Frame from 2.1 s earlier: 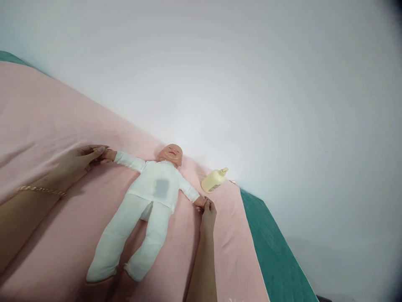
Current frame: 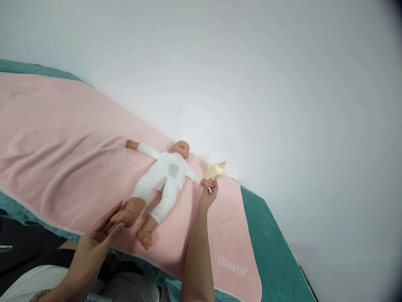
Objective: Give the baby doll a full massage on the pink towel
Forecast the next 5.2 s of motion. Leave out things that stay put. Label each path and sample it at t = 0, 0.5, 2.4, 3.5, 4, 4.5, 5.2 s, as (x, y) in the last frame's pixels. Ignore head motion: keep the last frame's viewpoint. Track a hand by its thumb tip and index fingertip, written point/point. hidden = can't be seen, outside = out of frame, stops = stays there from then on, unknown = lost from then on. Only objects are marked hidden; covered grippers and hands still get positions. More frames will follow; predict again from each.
left hand: (122, 220)/(123, 203) (152, 187)/(151, 178) (123, 220)/(127, 200) (143, 196)/(141, 178) unknown
right hand: (208, 183)/(215, 179) (186, 175)/(184, 167) (202, 181)/(205, 177) (197, 179)/(201, 175) (210, 189)/(208, 188) (208, 186)/(210, 184) (182, 180)/(178, 173)

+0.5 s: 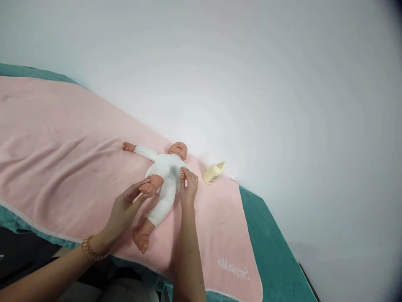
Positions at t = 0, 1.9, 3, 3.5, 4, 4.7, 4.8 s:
left hand: (149, 190)/(149, 181) (119, 224)/(124, 203) (140, 199)/(139, 180) unknown
right hand: (184, 177)/(182, 169) (200, 182)/(204, 178) (195, 181)/(199, 176) (209, 190)/(207, 189) (207, 187)/(209, 185) (180, 182)/(176, 175) (179, 182)/(175, 175)

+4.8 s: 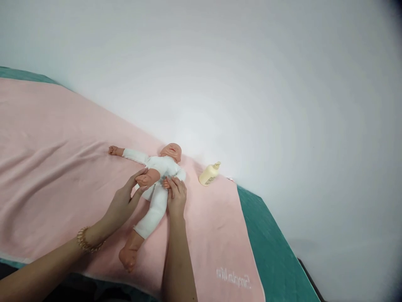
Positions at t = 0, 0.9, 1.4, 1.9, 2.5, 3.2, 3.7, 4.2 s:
left hand: (144, 184)/(144, 170) (79, 261)/(85, 231) (86, 260)/(89, 232) (125, 205)/(117, 181) (147, 183)/(140, 167) unknown

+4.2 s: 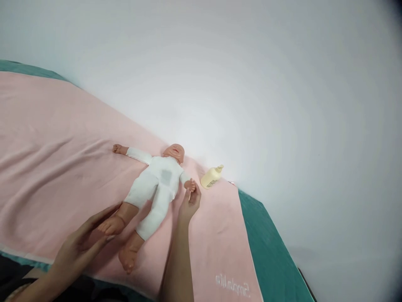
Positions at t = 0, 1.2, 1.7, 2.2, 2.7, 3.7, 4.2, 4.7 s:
left hand: (111, 227)/(117, 204) (101, 232)/(111, 206) (88, 250)/(97, 222) (110, 225)/(118, 200) (145, 186)/(143, 169) (84, 258)/(90, 226) unknown
right hand: (191, 189)/(195, 183) (201, 191)/(203, 189) (203, 195)/(199, 194) (191, 189)/(196, 185) (174, 189)/(171, 181) (202, 196)/(201, 194) unknown

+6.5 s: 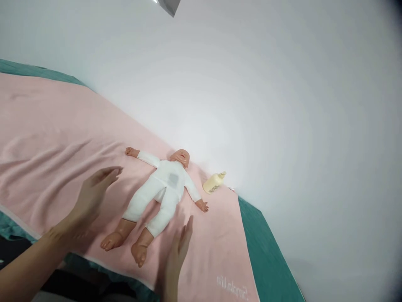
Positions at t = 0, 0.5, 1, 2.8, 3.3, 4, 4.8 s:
right hand: (182, 229)/(194, 219) (130, 262)/(149, 242) (150, 248)/(156, 232) (148, 262)/(156, 242) (173, 227)/(181, 209) (178, 213)/(185, 196) (149, 259)/(157, 239)

